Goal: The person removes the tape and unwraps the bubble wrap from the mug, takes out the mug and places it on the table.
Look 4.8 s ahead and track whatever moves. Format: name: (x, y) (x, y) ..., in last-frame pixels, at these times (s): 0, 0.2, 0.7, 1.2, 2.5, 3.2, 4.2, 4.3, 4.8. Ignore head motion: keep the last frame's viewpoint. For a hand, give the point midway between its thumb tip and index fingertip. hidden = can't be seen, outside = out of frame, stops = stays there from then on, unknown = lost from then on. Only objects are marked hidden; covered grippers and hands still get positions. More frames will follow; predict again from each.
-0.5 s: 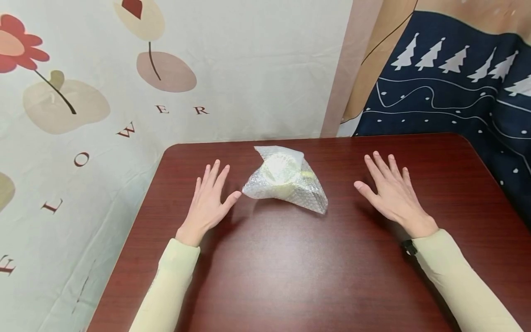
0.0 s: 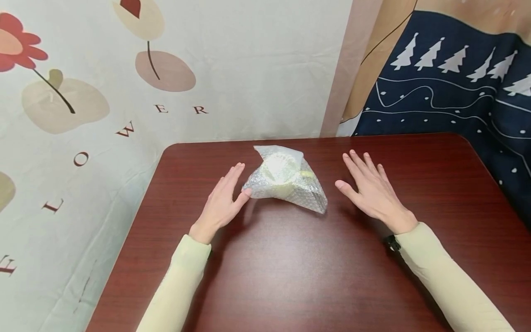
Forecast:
pale yellow-green mug: (281, 175) (281, 175) (281, 175) (284, 176) (292, 178) stops
left hand: (240, 176) (244, 175) (250, 172) (256, 176) (269, 180) stops
right hand: (334, 169) (325, 173) (306, 180) (302, 181) (310, 180) (311, 180) (287, 191) stops

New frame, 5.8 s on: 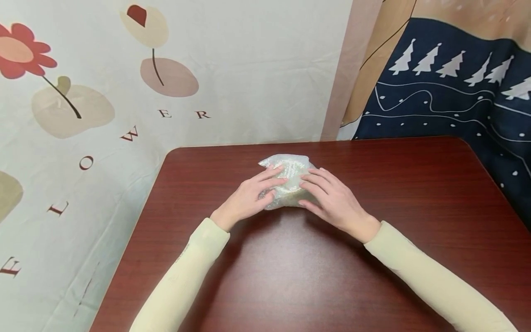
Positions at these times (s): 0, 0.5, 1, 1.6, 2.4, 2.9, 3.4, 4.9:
right hand: (292, 194) (298, 207) (295, 207) (293, 203) (292, 204) (291, 205) (298, 200) (295, 191)

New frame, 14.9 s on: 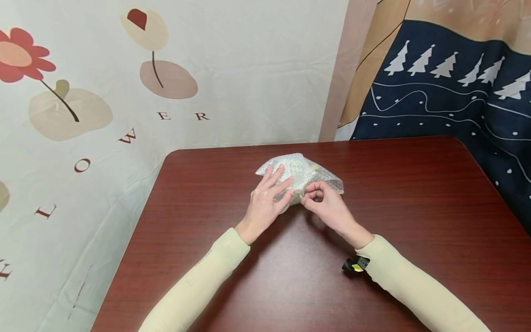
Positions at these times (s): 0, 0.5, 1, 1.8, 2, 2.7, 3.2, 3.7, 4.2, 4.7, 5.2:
right hand: (298, 196) (299, 198) (306, 201) (300, 199) (299, 199) (296, 192) (294, 190) (300, 181) (298, 178) (297, 177) (297, 171)

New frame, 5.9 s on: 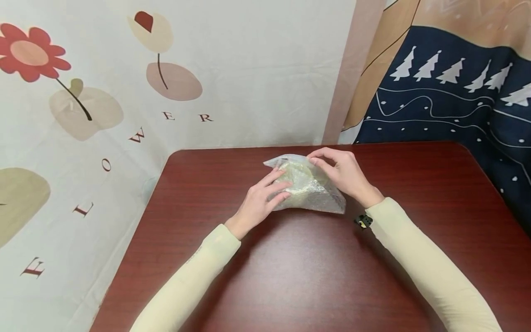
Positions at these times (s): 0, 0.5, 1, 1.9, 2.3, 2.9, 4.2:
clear bubble wrap sheet: (304, 184) (303, 178) (301, 176) (299, 171) stops
left hand: (283, 191) (283, 193) (283, 194) (284, 194) (285, 194) (284, 194) (276, 173)
right hand: (303, 160) (306, 139) (303, 133) (307, 130) (306, 163) (302, 180) (303, 181)

